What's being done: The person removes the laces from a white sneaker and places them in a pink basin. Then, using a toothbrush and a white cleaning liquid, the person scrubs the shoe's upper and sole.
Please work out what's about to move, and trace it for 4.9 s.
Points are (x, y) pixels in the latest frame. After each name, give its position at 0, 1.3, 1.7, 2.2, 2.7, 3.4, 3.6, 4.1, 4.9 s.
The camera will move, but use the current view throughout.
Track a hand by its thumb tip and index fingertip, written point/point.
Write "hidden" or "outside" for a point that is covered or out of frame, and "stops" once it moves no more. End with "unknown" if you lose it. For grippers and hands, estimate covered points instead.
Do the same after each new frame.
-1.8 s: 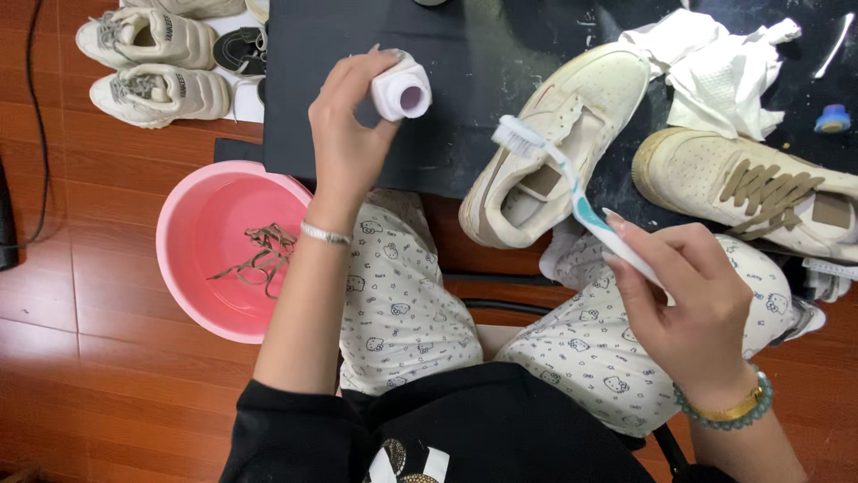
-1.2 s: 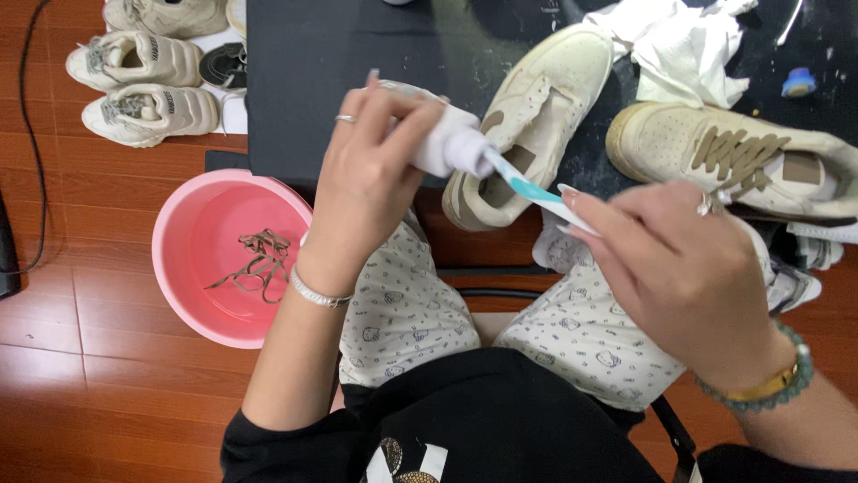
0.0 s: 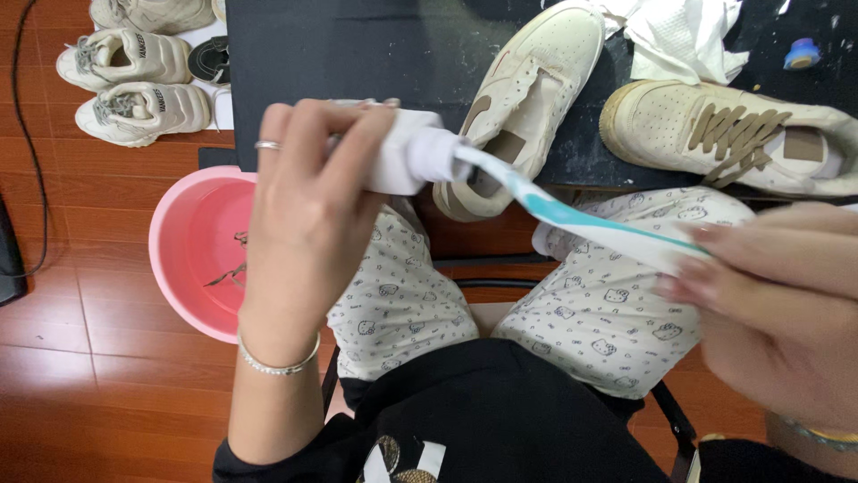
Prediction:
white cleaner bottle: (389, 148) (455, 198) (427, 181) (392, 178) (427, 167) (359, 95) (359, 91) (363, 105) (363, 105)
white and teal toothbrush: (563, 216) (647, 285) (587, 251) (662, 199) (681, 187) (655, 175) (656, 175) (661, 159) (534, 198)
white sneaker without laces: (523, 110) (523, 110) (523, 110) (523, 110) (523, 110) (523, 110) (523, 110) (524, 109) (463, 125)
left hand: (374, 178)/(387, 120) (488, 217)/(502, 186) (449, 200)/(452, 165) (393, 201)/(387, 143) (407, 191)/(416, 138) (364, 112)/(336, 86) (363, 116)/(321, 70) (502, 220)/(484, 200) (434, 192)/(429, 202)
right hand: (672, 280)/(683, 280) (626, 338)/(648, 321) (656, 316)/(672, 306) (839, 247)/(805, 249) (823, 180)/(785, 201) (686, 206)/(663, 221) (682, 213)/(660, 222) (674, 231)/(655, 229) (543, 230)/(526, 230)

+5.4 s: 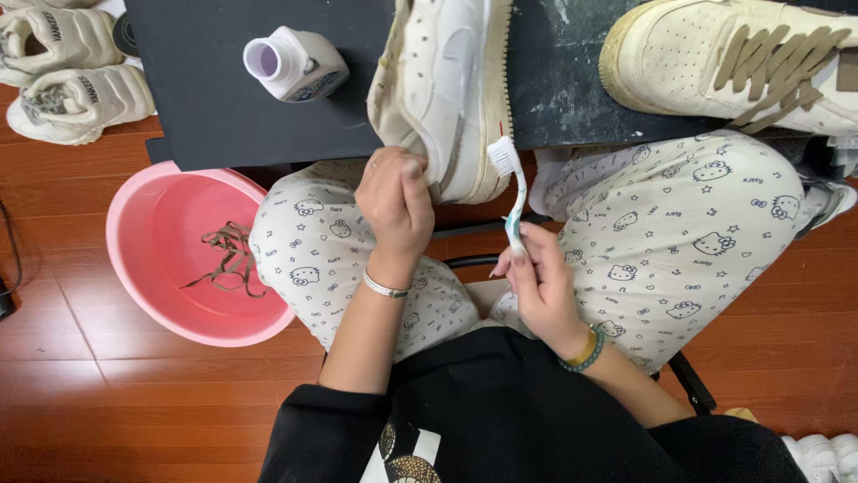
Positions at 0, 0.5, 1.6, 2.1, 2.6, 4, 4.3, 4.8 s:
white and teal toothbrush: (515, 221) (523, 214) (545, 172) (577, 175) (551, 214) (615, 195) (686, 147) (592, 233)
white sneaker without laces: (449, 87) (439, 102) (442, 118) (446, 136) (457, 171) (460, 189) (469, 192) (481, 195)
left hand: (413, 153)/(420, 166) (344, 113)/(396, 140) (349, 104)/(396, 136) (301, 160)/(360, 187) (247, 227)/(316, 255) (229, 228)/(310, 262) (232, 239)/(311, 265) (251, 237)/(312, 275)
right hand: (515, 251)/(510, 228) (525, 233)/(510, 214) (547, 204)/(533, 202) (579, 199)/(567, 193) (563, 220)/(563, 211) (621, 227)/(619, 222) (658, 200)/(655, 192) (643, 220)/(641, 212)

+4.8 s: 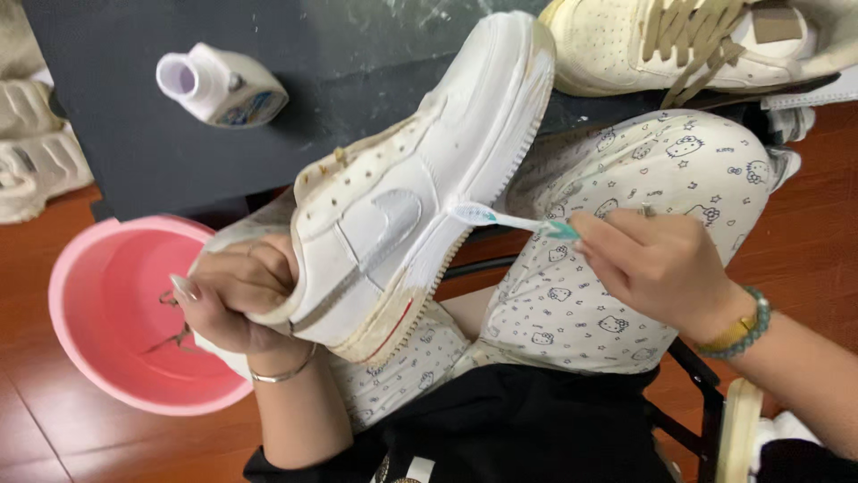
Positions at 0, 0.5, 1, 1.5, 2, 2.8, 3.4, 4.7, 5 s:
white and teal toothbrush: (556, 229) (631, 132) (567, 188) (506, 230) (473, 316) (470, 322) (535, 243) (517, 261) (485, 301)
white sneaker without laces: (418, 199) (410, 209) (401, 200) (389, 169) (381, 164) (371, 154) (370, 154) (378, 145) (384, 144)
left hand: (177, 287)/(261, 320) (154, 300)/(249, 321) (148, 298)/(236, 314) (154, 255)/(251, 297) (159, 233)/(254, 290) (153, 246)/(244, 292) (159, 235)/(253, 285) (160, 245)/(258, 279) (165, 244)/(265, 277)
right hand: (602, 208)/(600, 201) (628, 179)/(627, 186) (606, 182)/(617, 194) (518, 275)/(518, 261) (513, 306)/(514, 301) (508, 309)/(507, 299) (534, 282)/(528, 270) (534, 279)/(516, 259) (519, 292)/(511, 285)

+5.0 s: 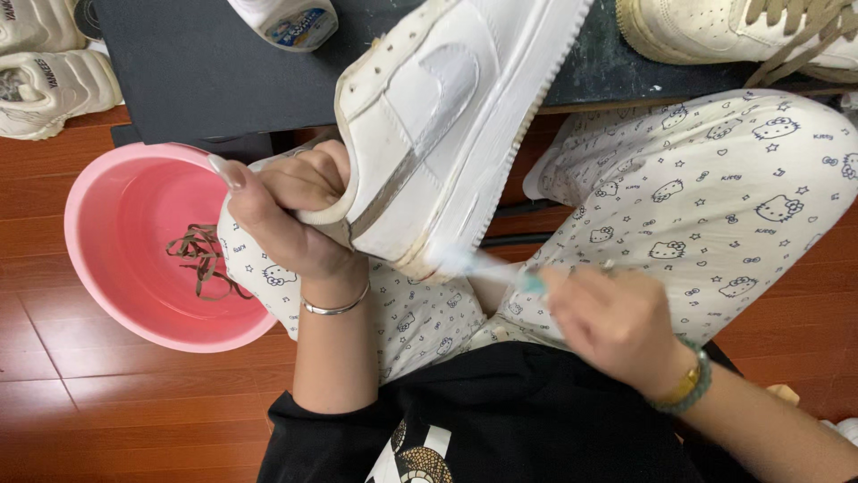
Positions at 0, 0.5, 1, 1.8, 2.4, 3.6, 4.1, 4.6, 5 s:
white and teal toothbrush: (527, 282) (601, 176) (585, 196) (578, 193) (597, 172) (495, 242) (494, 256) (493, 249) (506, 246)
white sneaker without laces: (456, 101) (470, 114) (461, 107) (479, 102) (494, 104) (474, 125) (456, 110) (446, 111) (444, 106)
left hand: (222, 181)/(313, 229) (234, 172)/(321, 232) (231, 177)/(320, 235) (254, 172)/(337, 236) (263, 173)/(340, 232) (240, 233)/(323, 267) (233, 218)/(325, 256) (234, 210)/(318, 250) (216, 206)/(310, 248)
right hand: (565, 277)/(557, 269) (589, 230)/(583, 224) (580, 245)/(575, 238) (573, 243)/(565, 229) (597, 211)/(588, 213) (531, 240)/(526, 232) (539, 248)/(532, 242) (525, 252)/(519, 246) (531, 248)/(528, 248)

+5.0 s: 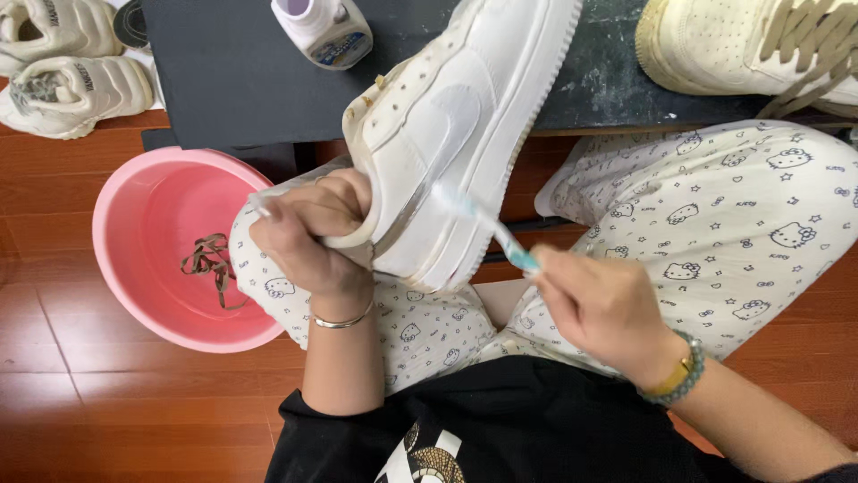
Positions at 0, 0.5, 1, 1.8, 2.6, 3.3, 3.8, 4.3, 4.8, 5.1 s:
white and teal toothbrush: (519, 256) (642, 113) (606, 138) (564, 240) (554, 255) (624, 189) (597, 218) (560, 228) (649, 213) (653, 205)
white sneaker without laces: (463, 123) (466, 151) (469, 151) (468, 150) (448, 146) (449, 167) (457, 164) (463, 141) (476, 57) (480, 51)
left hand: (250, 215)/(332, 255) (231, 246)/(319, 277) (226, 245)/(319, 277) (222, 261)/(333, 280) (220, 248)/(319, 271) (198, 247)/(286, 263) (218, 247)/(308, 275) (252, 240)/(335, 265) (483, 184)/(459, 204) (543, 160)/(511, 187)
right hand: (544, 259)/(541, 259) (641, 158)/(636, 170) (620, 171)/(611, 174) (578, 255)/(575, 245) (568, 275)/(560, 263) (621, 213)/(614, 200) (590, 251)/(582, 245) (576, 256)/(569, 255) (647, 235)/(634, 224) (649, 228)/(632, 219)

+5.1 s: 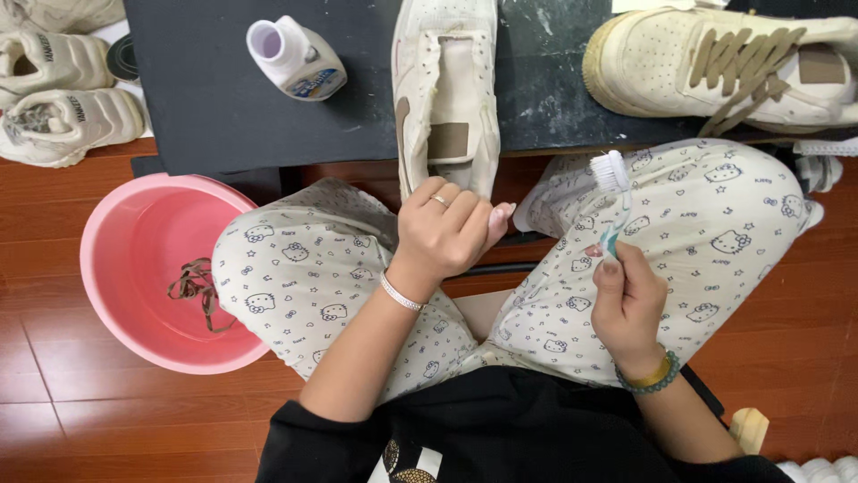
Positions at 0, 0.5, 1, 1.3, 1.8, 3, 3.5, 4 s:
white cleaner bottle: (299, 60) (299, 60) (299, 60) (326, 59) (342, 21) (366, 150) (340, 173) (332, 182)
white and teal toothbrush: (611, 236) (628, 203) (574, 98) (522, 85) (550, 92) (548, 175) (452, 267) (436, 274)
white sneaker without laces: (446, 101) (434, 86) stops
left hand: (507, 197)/(479, 221) (353, 111)/(233, 66) (366, 147)/(263, 117) (366, 117)/(283, 77) (340, 109)/(304, 66) (312, 153)/(329, 99) (251, 124)/(302, 104) (232, 127)/(290, 108)
right hand: (608, 258)/(593, 248) (626, 233)/(604, 219) (589, 140)/(585, 125) (545, 108)/(541, 92) (570, 113)/(563, 97) (597, 216)/(589, 167) (441, 339)/(481, 246) (426, 340)/(469, 277)

